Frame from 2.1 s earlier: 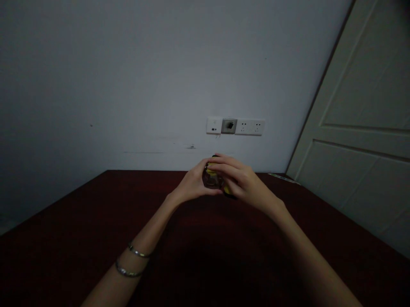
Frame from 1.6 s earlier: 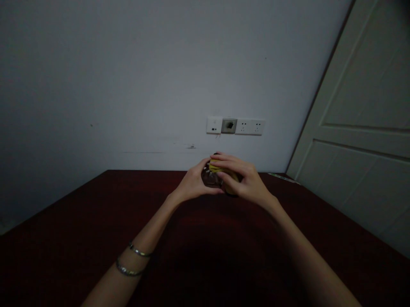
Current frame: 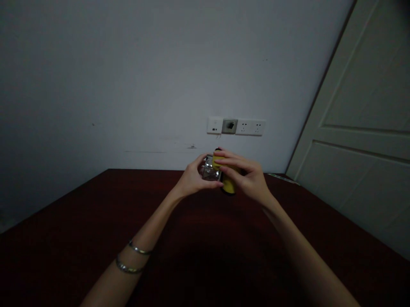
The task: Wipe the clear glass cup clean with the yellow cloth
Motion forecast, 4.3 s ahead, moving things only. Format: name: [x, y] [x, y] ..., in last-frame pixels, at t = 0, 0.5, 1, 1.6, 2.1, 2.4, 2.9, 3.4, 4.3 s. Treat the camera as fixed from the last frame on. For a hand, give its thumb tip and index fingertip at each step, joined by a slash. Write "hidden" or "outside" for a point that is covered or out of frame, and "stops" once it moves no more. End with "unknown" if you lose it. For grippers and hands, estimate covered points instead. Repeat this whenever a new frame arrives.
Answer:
yellow cloth: [226, 175] [222, 170] [215, 161] [212, 164] [225, 174] stops
left hand: [223, 186]/[216, 157] [222, 181]/[216, 159] [220, 181]/[218, 162] [221, 182]/[219, 166] [223, 180]/[217, 162] [222, 180]/[215, 163] [223, 181]/[216, 162] [219, 173]/[217, 166] [216, 186]/[213, 160]
right hand: [223, 169]/[214, 163] [219, 171]/[206, 166] [219, 175]/[201, 172] [218, 178]/[201, 178] [222, 170]/[218, 164] [223, 168]/[219, 162] [223, 166]/[221, 159] [212, 193]/[210, 156] [212, 179]/[217, 149]

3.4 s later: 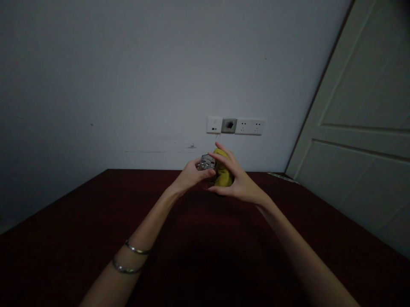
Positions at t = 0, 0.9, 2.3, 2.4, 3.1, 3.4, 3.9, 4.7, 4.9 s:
left hand: [218, 172]/[215, 165] [215, 185]/[212, 159] [220, 187]/[211, 159] [219, 184]/[212, 160] stops
right hand: [210, 192]/[208, 155] [210, 178]/[215, 148] [223, 155]/[222, 139] [223, 156]/[221, 142] [219, 163]/[213, 154] [213, 173]/[205, 164] [213, 171]/[207, 161] [222, 158]/[218, 150] [212, 173]/[206, 162]

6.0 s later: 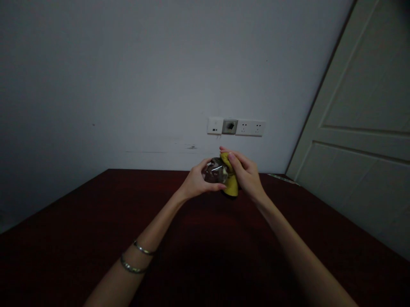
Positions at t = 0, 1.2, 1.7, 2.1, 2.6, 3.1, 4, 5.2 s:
left hand: [226, 188]/[219, 162] [216, 183]/[218, 178] [217, 196]/[214, 152] [220, 191]/[215, 157] [224, 189]/[217, 161] [224, 183]/[218, 164] [223, 187]/[218, 164] [222, 189]/[217, 170]
right hand: [228, 155]/[220, 153] [210, 185]/[216, 153] [214, 173]/[216, 156] [216, 168]/[217, 158] [227, 157]/[221, 149] [223, 167]/[216, 153] [221, 161]/[217, 155] [215, 175]/[208, 168]

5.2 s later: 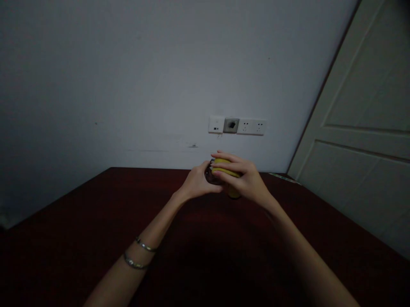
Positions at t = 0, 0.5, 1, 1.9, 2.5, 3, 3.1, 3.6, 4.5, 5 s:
clear glass cup: [211, 173] [216, 170] [217, 170] [215, 166] [215, 166] [214, 163] [214, 163] [215, 165] [221, 165] [218, 167]
yellow cloth: [228, 172] [232, 174] [232, 173] [230, 172] [229, 174] [229, 170] [230, 170] [227, 169] [236, 167] [233, 171]
left hand: [223, 188]/[218, 168] [225, 183]/[219, 167] [227, 183]/[220, 171] [226, 179]/[219, 167] [225, 174]/[220, 168] [222, 168]/[221, 170] [223, 167]/[221, 171] [222, 168]/[220, 175] [224, 189]/[210, 142] [223, 189]/[218, 152]
right hand: [217, 173]/[210, 166] [222, 163]/[219, 156] [222, 162]/[219, 155] [222, 165]/[220, 158] [226, 160]/[221, 153] [227, 176]/[224, 147] [218, 180]/[224, 146] [212, 184]/[222, 147] [221, 168]/[227, 145] [218, 170]/[220, 151]

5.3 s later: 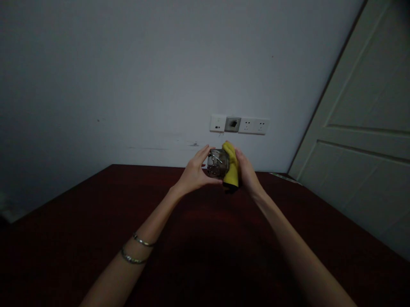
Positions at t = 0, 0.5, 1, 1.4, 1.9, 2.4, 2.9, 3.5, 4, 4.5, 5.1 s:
left hand: [223, 183]/[216, 149] [227, 189]/[224, 158] [227, 185]/[223, 157] [226, 185]/[220, 159] [227, 185]/[220, 159] [230, 189]/[223, 159] [228, 189]/[223, 159] [227, 182]/[223, 160] stops
right hand: [233, 150]/[222, 142] [230, 157]/[224, 148] [228, 155]/[224, 147] [224, 154]/[221, 149] [220, 161]/[216, 153] [222, 160]/[219, 153] [225, 158]/[221, 150] [223, 161]/[219, 152] [223, 159]/[220, 152] [227, 156]/[223, 150] [225, 158]/[220, 152]

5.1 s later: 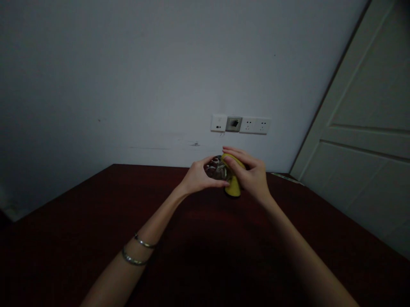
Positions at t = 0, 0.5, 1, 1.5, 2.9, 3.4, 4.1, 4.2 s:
clear glass cup: [217, 169] [214, 162] [216, 164] [224, 160] [226, 162] [224, 160] [220, 160] [218, 161]
yellow cloth: [234, 174] [228, 167] [230, 167] [239, 165] [246, 168] [242, 164] [240, 168] [239, 168]
left hand: [229, 185]/[224, 160] [222, 167]/[221, 167] [222, 167]/[220, 172] [219, 191]/[214, 132] [234, 186]/[231, 143] [231, 181]/[231, 142] [226, 178]/[231, 146] [222, 176]/[230, 147]
right hand: [227, 158]/[221, 152] [214, 186]/[222, 143] [214, 182]/[224, 143] [221, 175]/[231, 137] [240, 155]/[234, 144] [235, 156]/[229, 149] [232, 157]/[233, 143] [228, 161]/[231, 147]

